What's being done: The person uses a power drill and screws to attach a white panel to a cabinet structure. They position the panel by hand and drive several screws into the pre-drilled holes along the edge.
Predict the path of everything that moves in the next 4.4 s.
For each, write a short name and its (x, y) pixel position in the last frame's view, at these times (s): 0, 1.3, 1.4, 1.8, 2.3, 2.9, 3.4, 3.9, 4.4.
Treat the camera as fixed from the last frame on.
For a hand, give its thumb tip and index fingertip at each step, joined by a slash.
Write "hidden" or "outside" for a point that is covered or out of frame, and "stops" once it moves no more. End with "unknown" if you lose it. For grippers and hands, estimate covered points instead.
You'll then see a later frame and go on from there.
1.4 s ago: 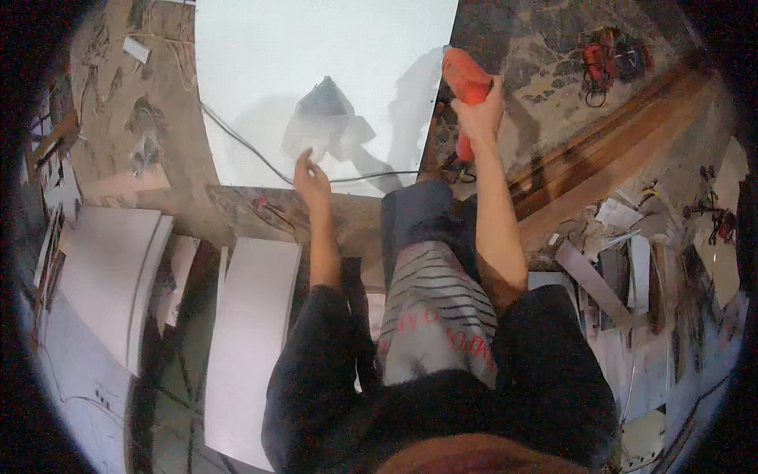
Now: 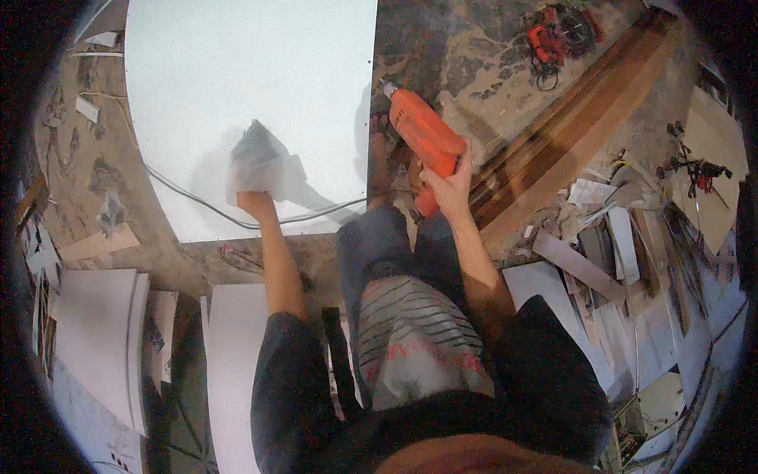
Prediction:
orange power drill: (425, 134) (400, 113) (402, 113) (434, 129) (414, 120) (404, 114) (396, 115) (395, 107) (395, 96)
small dark screw: hidden hidden hidden hidden (371, 82) (367, 67) (367, 65) (367, 67) hidden
left hand: (254, 175)/(251, 169) (248, 212)/(235, 210) (272, 197)/(259, 186) (360, 101)/(376, 59) (372, 99)/(364, 82) stops
right hand: (426, 169)/(448, 139) (404, 152)/(422, 121) (405, 153)/(424, 121) (432, 170)/(456, 141) (416, 162)/(436, 128) (406, 153)/(425, 119) (399, 158)/(417, 120) (400, 140)/(419, 111) (397, 129)/(419, 100)

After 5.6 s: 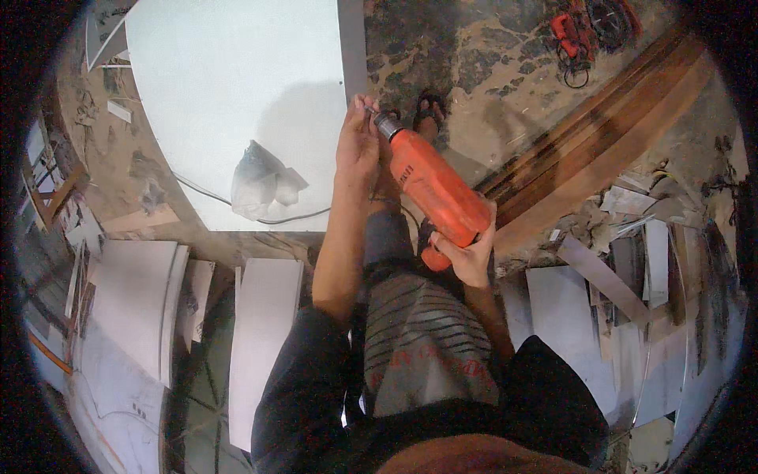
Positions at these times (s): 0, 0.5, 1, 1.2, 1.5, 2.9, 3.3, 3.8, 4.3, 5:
orange power drill: (436, 187) (461, 180) (458, 169) (442, 171) (404, 172) (415, 201) (435, 201) (454, 211) (456, 201) (421, 160)
clear plastic bag of screws: (262, 181) (262, 181) (262, 181) (266, 178) (273, 164) (261, 173) (258, 180) stops
small dark screw: hidden hidden hidden hidden hidden hidden hidden (340, 101) (342, 91) (309, 56)
left hand: (356, 103)/(362, 95) (370, 107)/(364, 96) (267, 206)/(262, 207) (262, 197)/(259, 197) (278, 168)/(272, 165) (262, 188)/(260, 195) (261, 202)/(259, 201) (328, 98)/(341, 92) (337, 86)/(349, 86) (299, 51)/(315, 51)
right hand: (437, 235)/(470, 198) (460, 233)/(496, 192) (462, 222)/(502, 177) (445, 226)/(484, 179) (402, 230)/(448, 180) (415, 250)/(445, 208) (435, 253)/(470, 209) (452, 272)/(502, 219) (452, 263)/(507, 208) (421, 225)/(466, 169)

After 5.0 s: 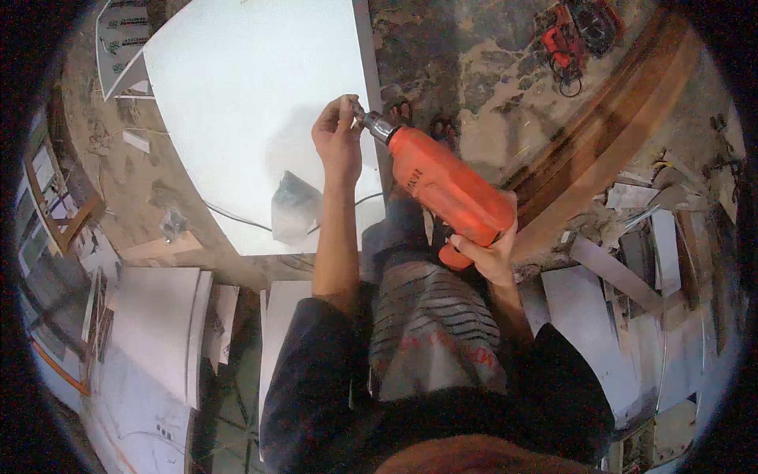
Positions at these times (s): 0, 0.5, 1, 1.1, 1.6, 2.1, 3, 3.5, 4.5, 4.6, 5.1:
orange power drill: (450, 187) (432, 173) (402, 167) (397, 162) (375, 137) (368, 115) (365, 87) (366, 88) (357, 78) (359, 77) (357, 69)
small dark screw: (353, 104) (338, 96) (351, 86) (362, 85) (367, 80) (364, 60) (359, 39) (361, 37) (359, 38) (360, 37) hidden
left hand: (345, 100)/(356, 99) (332, 92)/(341, 92) (345, 86)/(361, 86) (357, 86)/(372, 88) (364, 80)/(375, 79) (361, 63)/(373, 62) (357, 40)/(366, 37) (358, 39)/(368, 36) (350, 47)/(369, 42) (351, 47)/(370, 42) (350, 59)/(363, 57)
right hand: (454, 238)/(484, 192) (435, 226)/(468, 180) (411, 219)/(435, 179) (399, 211)/(424, 172) (373, 176)/(389, 142) (369, 157)/(380, 116) (369, 128)/(380, 86) (369, 125)/(379, 87) (356, 112)/(374, 82) (359, 110)/(377, 80) (359, 101)/(375, 69)

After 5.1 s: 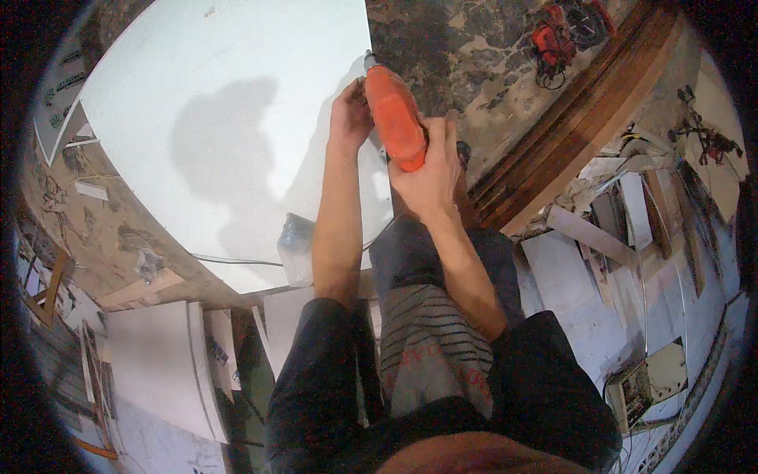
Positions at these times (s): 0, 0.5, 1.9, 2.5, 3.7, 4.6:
orange power drill: (394, 115) (433, 125) (563, 130) (551, 112) (548, 124) (603, 142)
clear plastic bag of screws: (296, 245) (296, 245) (276, 142) (280, 135) (279, 138) (264, 148)
left hand: (355, 81)/(371, 78) (319, 209)/(317, 195) (284, 164)/(284, 166) (291, 150)/(290, 156) (289, 153)/(284, 155) (357, 30)/(372, 31)
right hand: (399, 155)/(420, 119) (458, 158)/(462, 109) (584, 183)/(588, 127) (576, 179)/(584, 114) (574, 185)/(585, 124) (638, 221)/(634, 132)

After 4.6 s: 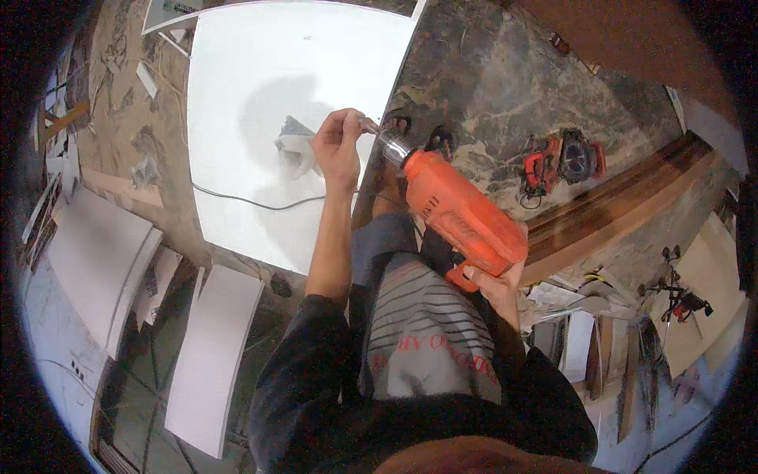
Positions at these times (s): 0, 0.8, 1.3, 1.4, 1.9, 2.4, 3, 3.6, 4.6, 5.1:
orange power drill: (462, 213) (468, 211) (450, 180) (439, 162) (408, 83) (405, 70) (400, 75) (400, 84) (393, 80) (391, 79)
small dark screw: (361, 122) (374, 122) (393, 82) (397, 73) (412, 39) (414, 33) (410, 37) (407, 46) (410, 39) (410, 31)
left hand: (352, 114)/(361, 116) (366, 114)/(373, 117) (380, 85)/(395, 89) (384, 74)/(398, 79) (404, 41)/(415, 44) (408, 33)/(417, 35) (405, 40)/(413, 42) (402, 50)/(410, 52) (401, 49)/(416, 55) (400, 48)/(417, 55)
right hand: (471, 268)/(500, 218) (475, 267)/(505, 214) (457, 236)/(486, 189) (439, 218)/(471, 174) (394, 122)/(426, 89) (391, 107)/(419, 73) (386, 111)/(414, 76) (383, 121)/(413, 85) (377, 111)/(405, 84) (376, 101)/(404, 80)

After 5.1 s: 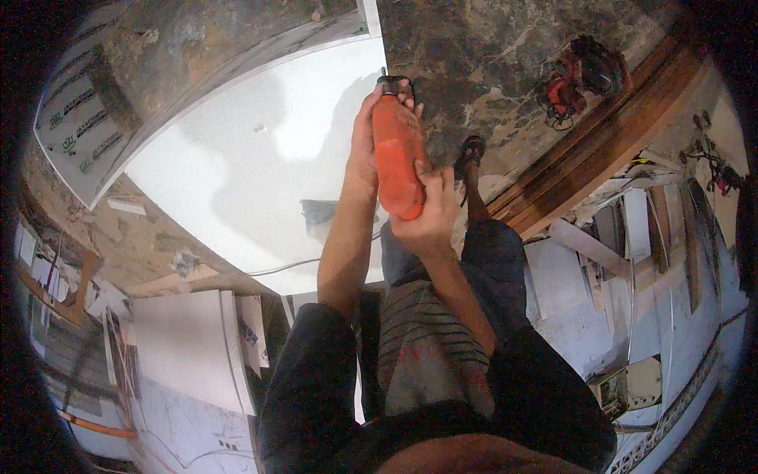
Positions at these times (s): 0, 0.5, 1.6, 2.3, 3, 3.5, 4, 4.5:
orange power drill: (398, 153) (434, 162) (548, 191) (570, 196) (547, 233) (557, 238) (558, 231) (478, 155)
clear plastic bag of screws: (316, 219) (316, 219) (326, 208) (325, 206) (327, 223) stops
small dark screw: hidden hidden hidden hidden (378, 229) (392, 206) (393, 211) (384, 67)
left hand: (378, 88)/(405, 85) (341, 170)/(348, 158) (336, 213)/(328, 215) (337, 216)/(332, 217) (377, 243)/(367, 218) (388, 222)/(379, 194) (387, 229)/(376, 195) (378, 71)/(390, 59)
right hand: (399, 196)/(419, 162) (447, 207)/(462, 159) (560, 243)/(590, 188) (584, 245)/(602, 196) (576, 290)/(587, 229) (582, 295)/(599, 230) (582, 289)/(597, 235) (492, 208)/(516, 165)

